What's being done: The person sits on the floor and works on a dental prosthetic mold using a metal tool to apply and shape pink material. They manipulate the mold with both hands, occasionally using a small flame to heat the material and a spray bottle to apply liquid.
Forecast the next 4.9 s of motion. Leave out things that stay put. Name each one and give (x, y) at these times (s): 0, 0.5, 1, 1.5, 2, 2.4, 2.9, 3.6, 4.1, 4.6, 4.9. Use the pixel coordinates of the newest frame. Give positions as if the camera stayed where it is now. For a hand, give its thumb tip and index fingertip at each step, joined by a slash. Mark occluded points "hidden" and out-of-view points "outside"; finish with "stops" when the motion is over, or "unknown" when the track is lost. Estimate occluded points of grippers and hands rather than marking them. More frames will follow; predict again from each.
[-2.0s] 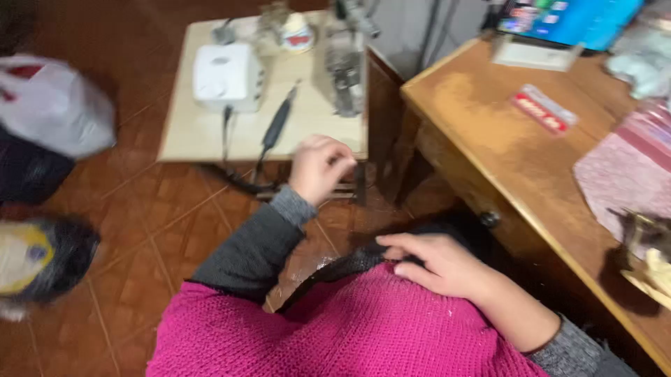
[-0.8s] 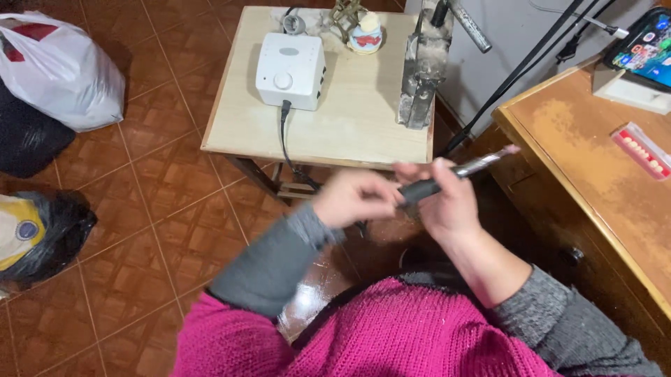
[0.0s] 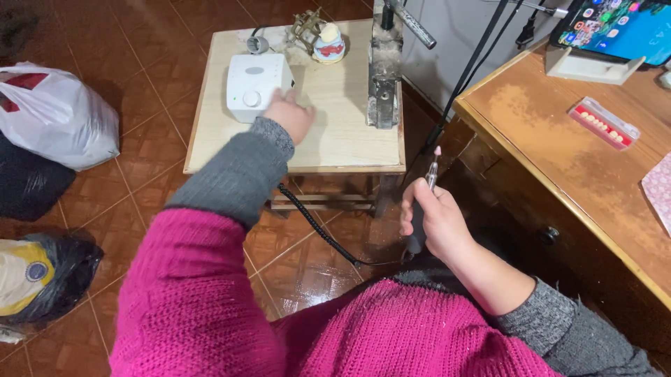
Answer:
dental rotary handpiece with black grip: (423, 207) (416, 212) (409, 212) (407, 211) (402, 227) stops
small artificial tooth: hidden hidden hidden (375, 212) (383, 226) (386, 228) (385, 227) (385, 228) (387, 228) stops
left hand: (300, 122)/(301, 113) (383, 215)/(381, 206) (386, 217)/(384, 204) (375, 217)/(372, 206) (385, 231)/(378, 220) (387, 232)/(381, 223) (386, 231)/(380, 225) (386, 231)/(382, 224) (385, 232)/(381, 224) (388, 240)/(387, 227) (386, 239)/(384, 227)
right hand: (417, 181)/(409, 203) (392, 209)/(388, 216) (396, 212)/(393, 219) (397, 216)/(399, 195) (381, 241)/(403, 232) (382, 241)/(401, 234) (382, 239)/(404, 235) (382, 239)/(401, 233) stops

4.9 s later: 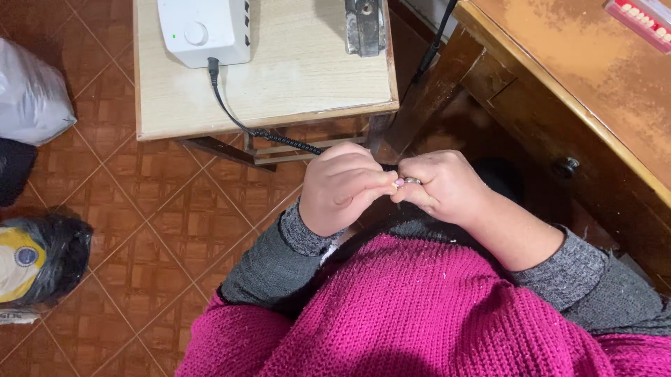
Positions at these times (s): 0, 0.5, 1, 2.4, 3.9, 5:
dental rotary handpiece with black grip: (414, 181) (413, 181) (413, 178) (431, 167) (457, 166) (280, 71)
left hand: (394, 191)/(391, 177) (389, 185)/(386, 177) (392, 183)/(387, 175) (391, 182)/(394, 167) (240, 63)/(246, 62) (285, 104)/(282, 104)
right hand: (389, 197)/(411, 187) (389, 190)/(411, 187) (387, 190)/(409, 184) (397, 175)/(396, 179) (406, 150)/(427, 132) (477, 230)/(469, 210)

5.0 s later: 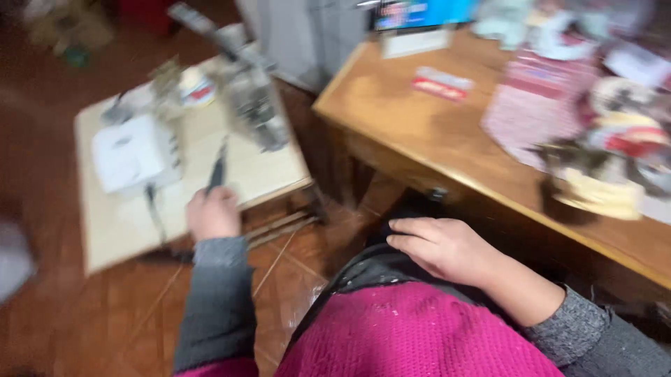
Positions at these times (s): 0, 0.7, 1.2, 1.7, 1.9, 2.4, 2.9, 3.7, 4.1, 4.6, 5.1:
dental rotary handpiece with black grip: (217, 174) (309, 129) stops
dental molds with pink wax denture on hinged articulator: (592, 168) (592, 168) (592, 168) (596, 185) (607, 187) (625, 210) (604, 201) (606, 204) (602, 203) stops
left hand: (231, 197)/(228, 197) (483, 121)/(475, 114) (508, 103)/(506, 96) (575, 182)/(644, 137) (603, 181)/(658, 137) (632, 204)/(670, 172) (611, 190)/(647, 156) (617, 195)/(650, 158) (610, 195)/(653, 157) stops
right hand: (409, 253)/(395, 239) outside outside outside outside outside outside outside outside outside outside

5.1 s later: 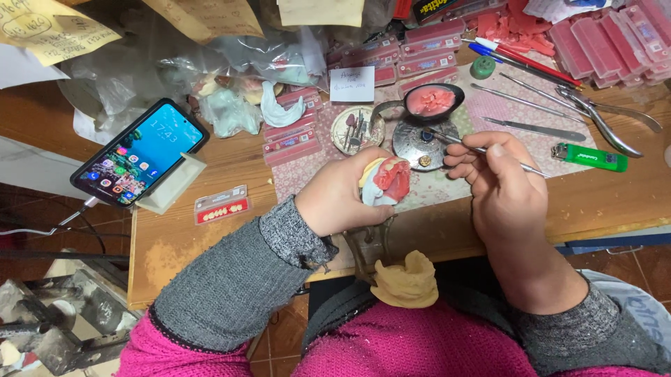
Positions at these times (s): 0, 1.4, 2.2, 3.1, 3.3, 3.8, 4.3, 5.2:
metal wax spatula: (486, 153) (485, 154) (485, 154) (444, 201) (445, 200) (446, 201) (446, 203) (448, 214)
right hand: (498, 146)/(472, 139) (497, 147)/(472, 140) (497, 147)/(472, 139) (457, 206)/(429, 196) (457, 202)/(430, 198) (460, 198)/(433, 192) (465, 198)/(431, 193) (441, 217)/(421, 205)

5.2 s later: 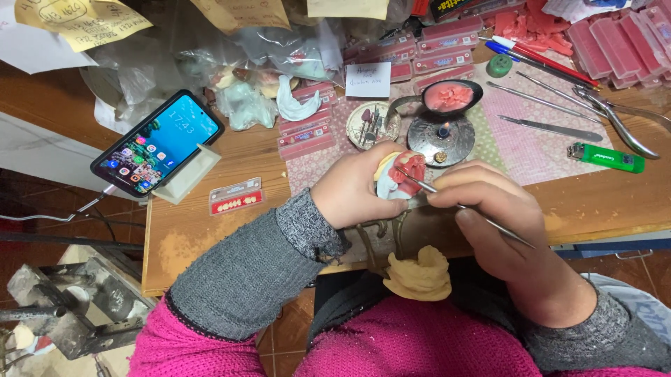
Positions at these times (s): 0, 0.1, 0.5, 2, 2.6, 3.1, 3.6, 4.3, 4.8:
metal wax spatula: (468, 209) (468, 208) (542, 134) (503, 166) stops
dental molds with pink wax denture on hinged articulator: (404, 223) (404, 223) (406, 221) (217, 298) (231, 307) (293, 289) (360, 258) stops
left hand: (403, 208)/(408, 155) (404, 208)/(409, 155) (405, 208)/(410, 157) (216, 285)/(183, 232) (226, 294)/(205, 245) (295, 274)/(290, 215) (372, 247)/(403, 197) (373, 249)/(401, 213) (377, 247)/(405, 212)
right hand: (458, 212)/(438, 200) (461, 208)/(443, 199) (545, 136)/(522, 121) (331, 230)/(334, 223) (267, 191)/(270, 182) (335, 184)/(345, 175) (451, 185)/(449, 175) (406, 216)/(403, 204) (400, 220)/(397, 208)

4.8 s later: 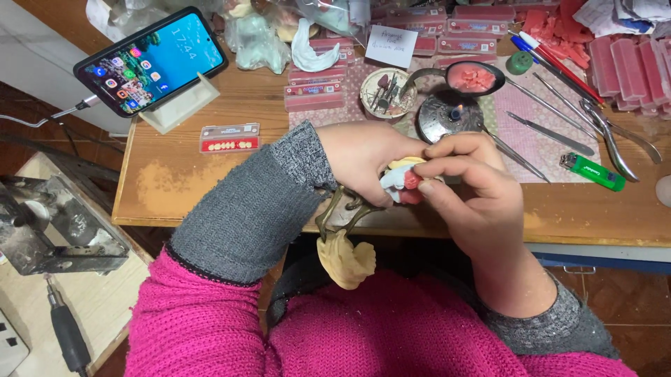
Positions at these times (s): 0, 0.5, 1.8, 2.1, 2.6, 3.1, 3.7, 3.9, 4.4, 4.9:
right hand: (422, 182)/(425, 169) (420, 186)/(419, 177) (427, 192)/(425, 182) (427, 191)/(422, 183) (422, 188)/(419, 184) (421, 191)/(419, 170) (422, 185)/(419, 175) (422, 183)/(418, 174) (421, 182)/(417, 177) (419, 187)/(423, 143)

